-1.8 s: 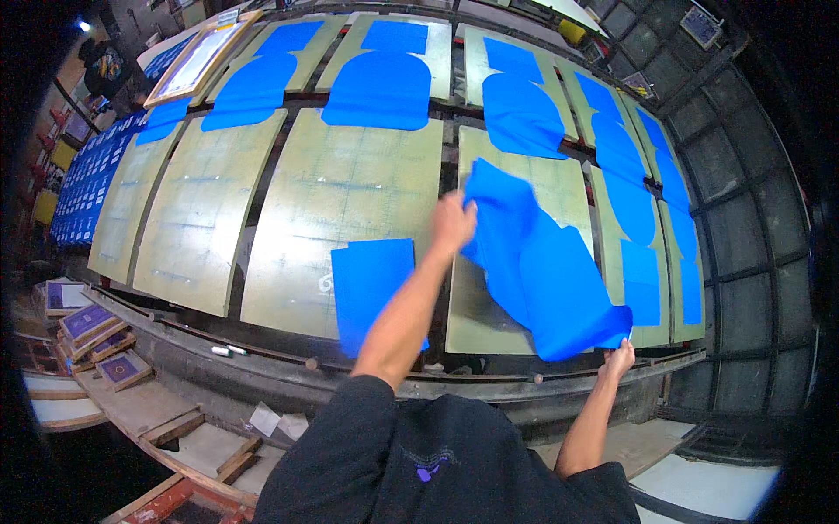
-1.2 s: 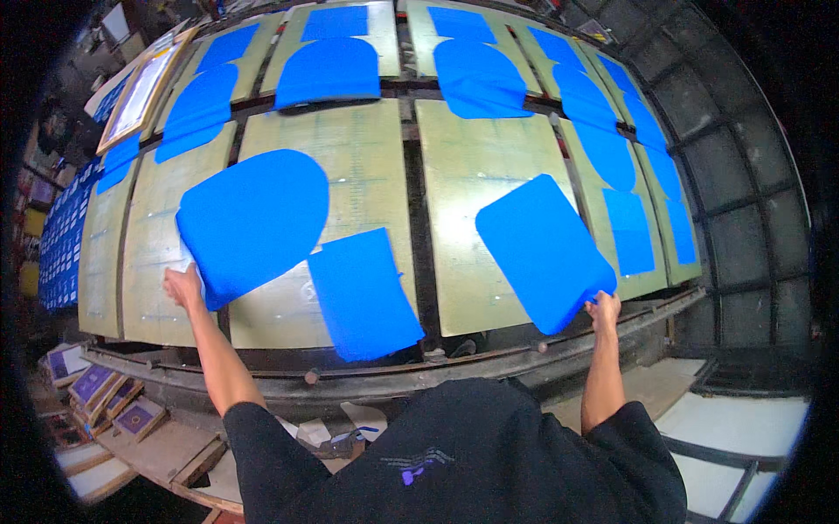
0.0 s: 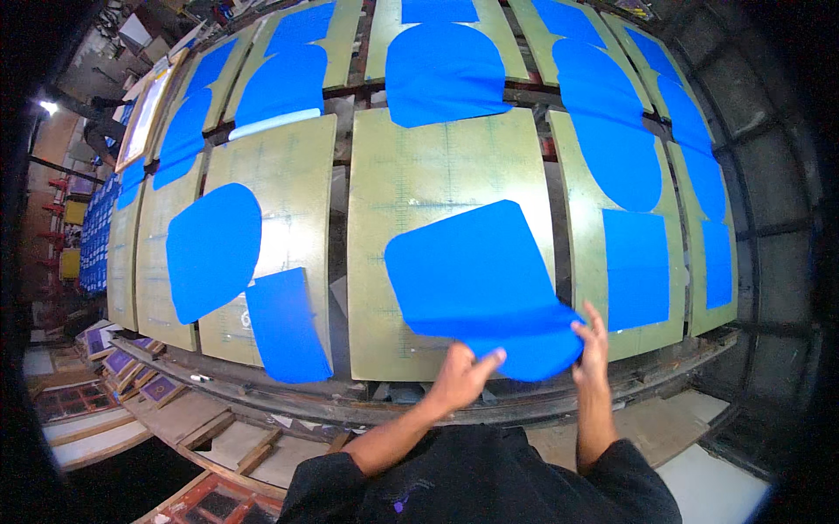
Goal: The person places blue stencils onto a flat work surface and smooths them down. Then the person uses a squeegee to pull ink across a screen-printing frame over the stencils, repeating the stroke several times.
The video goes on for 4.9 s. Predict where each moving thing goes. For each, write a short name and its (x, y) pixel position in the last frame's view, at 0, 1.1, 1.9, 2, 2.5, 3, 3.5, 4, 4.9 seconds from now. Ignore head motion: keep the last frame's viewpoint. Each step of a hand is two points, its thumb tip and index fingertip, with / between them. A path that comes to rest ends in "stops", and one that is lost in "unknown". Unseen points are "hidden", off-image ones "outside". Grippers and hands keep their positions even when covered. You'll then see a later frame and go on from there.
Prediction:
rounded blue fabric stencil: (478, 288) (449, 114) (448, 141) (449, 142) (445, 151) stops
left hand: (496, 350)/(486, 356) (411, 153)/(408, 161) (399, 167)/(397, 173) (399, 169)/(396, 174) (393, 178)/(389, 181) (394, 177)/(389, 181) (394, 178)/(389, 181) (395, 177)/(389, 181) (440, 168)/(430, 149)
right hand: (571, 324)/(582, 302) (501, 149)/(504, 146) (509, 165)/(511, 162) (510, 166)/(513, 162) (509, 175)/(513, 167) (507, 174)/(525, 157) (507, 175)/(524, 160) (510, 175)/(522, 163) (449, 174)/(449, 152)

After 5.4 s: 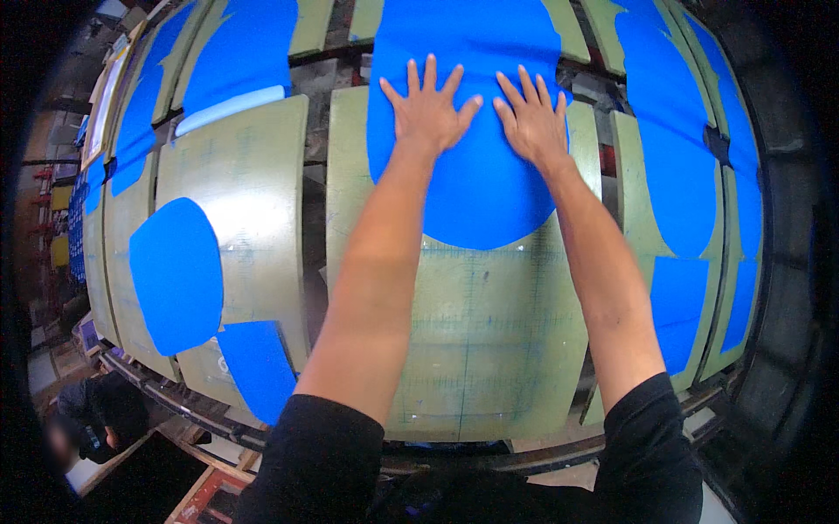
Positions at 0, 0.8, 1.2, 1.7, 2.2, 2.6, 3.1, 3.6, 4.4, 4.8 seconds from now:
rectangular blue fabric stencil: hidden hidden hidden (268, 382) (296, 375) (362, 334) (427, 385) (481, 288) (473, 290) (472, 295)
stack of blue fabric rectangles: (257, 368) (257, 368) (280, 360) (272, 379) (285, 371) (283, 370) (271, 377) stops
left hand: (479, 105)/(457, 68) (344, 358)/(323, 337) (279, 361)/(264, 356) (262, 364)/(263, 367) (270, 364)/(286, 362) (249, 383)/(249, 371) (375, 357)/(387, 340) (395, 301)/(392, 301) (396, 305)/(390, 307) (397, 310)/(390, 313)
right hand: (496, 108)/(501, 79) (464, 354)/(471, 322) (404, 377)/(417, 353) (324, 398)/(339, 379) (357, 374)/(369, 371) (417, 362)/(419, 356) (493, 379)/(491, 370) (560, 299)/(562, 282) (539, 314)/(541, 304) (538, 318)/(547, 306)

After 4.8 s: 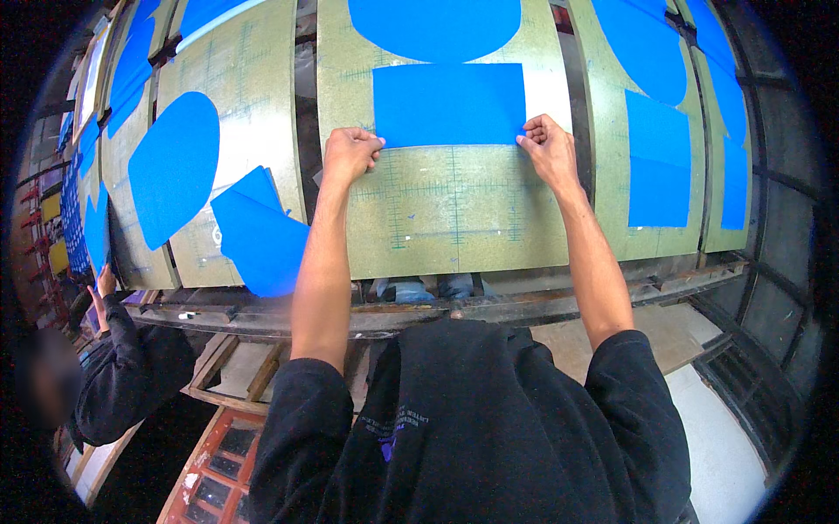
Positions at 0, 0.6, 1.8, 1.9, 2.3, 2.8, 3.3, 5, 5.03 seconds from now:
rectangular blue fabric stencil: hidden hidden hidden hidden hidden (267, 245) (267, 257) (453, 166) (451, 166)
left hand: (383, 140)/(377, 146) (385, 142)/(378, 146) (359, 158)/(353, 169) (345, 196)/(343, 207) (308, 295)/(308, 298) (291, 271)/(297, 276) (278, 274)/(286, 277) (403, 187)/(400, 192) (400, 188)/(397, 195)
right hand: (520, 138)/(527, 128) (520, 139)/(531, 124) (509, 126)/(524, 110) (493, 121)/(513, 95) (375, 112)/(383, 78) (309, 230)/(306, 218) (307, 226)/(304, 214) (497, 176)/(523, 146) (498, 178)/(523, 148)

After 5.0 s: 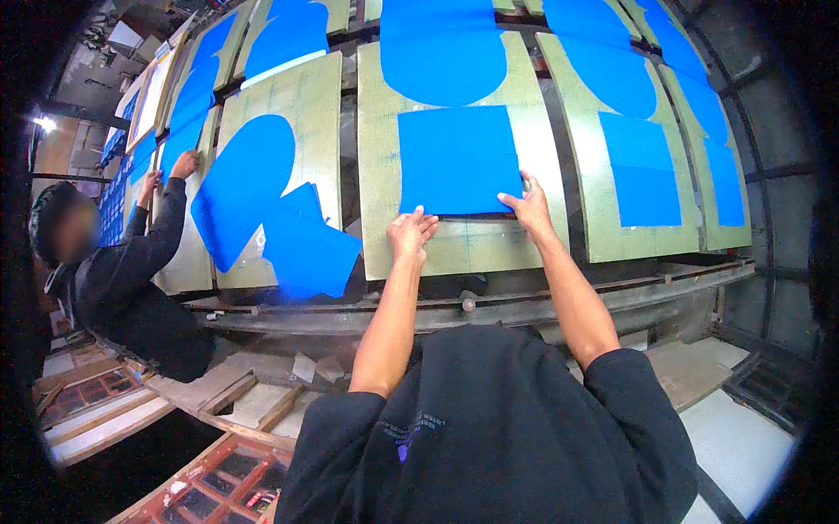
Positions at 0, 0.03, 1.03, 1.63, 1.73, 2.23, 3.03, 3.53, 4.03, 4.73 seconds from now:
rectangular blue fabric stencil: (461, 179) (460, 179) (464, 198) stops
left hand: (424, 204)/(421, 209) (421, 204)/(418, 211) (413, 227)/(408, 232) (414, 227)/(410, 233) (415, 227)/(409, 233) (414, 226)/(408, 232) (365, 244)/(363, 251) (275, 268)/(279, 273) (258, 275)/(266, 279) (257, 233)/(288, 234)
right hand: (501, 194)/(522, 171) (502, 195)/(522, 172) (523, 219)/(525, 215) (523, 221)/(527, 212) (525, 220)/(529, 210) (524, 220)/(530, 209) (492, 193)/(509, 162) (395, 202)/(406, 174) (308, 161)/(321, 143) (301, 125)/(301, 134)

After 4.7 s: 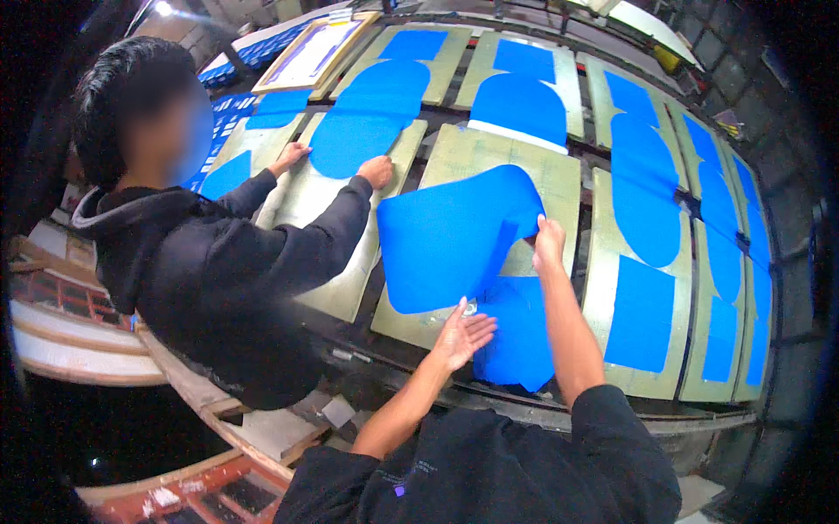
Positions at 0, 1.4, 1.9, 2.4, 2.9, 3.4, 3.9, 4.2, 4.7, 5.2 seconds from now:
rounded blue fabric stencil: (452, 236) (525, 88) (515, 139) (509, 163) (510, 164) (510, 168) (507, 172) stops
left hand: (462, 301)/(486, 314) (462, 49)/(459, 54) (471, 143)/(469, 151) (470, 166)/(466, 172) (462, 164)/(459, 169) (461, 171)/(457, 176) (456, 176)/(453, 180) stops
right hand: (538, 217)/(532, 224) (599, 84)/(599, 77) (562, 167)/(563, 163) (556, 181)/(556, 178) (554, 192)/(562, 188) (558, 199)/(564, 196) (555, 205)/(563, 201) stops

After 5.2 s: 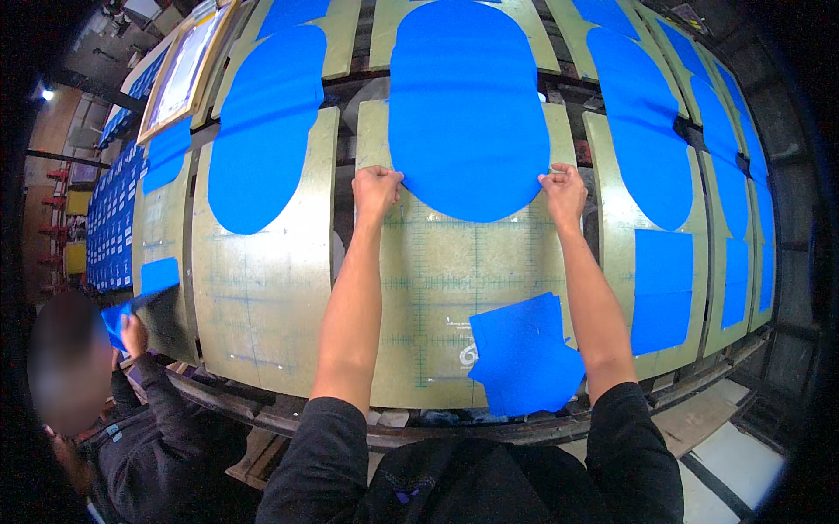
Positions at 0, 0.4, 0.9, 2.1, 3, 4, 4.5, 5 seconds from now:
rectangular blue fabric stencil: hidden hidden hidden (533, 347) (571, 359) (501, 399) (483, 289) (470, 235)
stack of blue fabric rectangles: (526, 355) (526, 355) (526, 355) (523, 345) (489, 346) (310, 369) stops
left hand: (399, 174)/(396, 181) (402, 173)/(393, 177) (463, 120)/(455, 95) (501, 336)/(483, 301) (448, 323)/(438, 309) (442, 364)/(473, 359) (420, 284)/(419, 276) (413, 251)/(411, 261)
right hand: (541, 177)/(553, 168) (539, 177)/(553, 167) (470, 128)/(466, 103) (541, 362)/(565, 341) (568, 386)/(579, 363) (556, 400)/(550, 387) (539, 292)/(540, 277) (527, 245)/(544, 230)

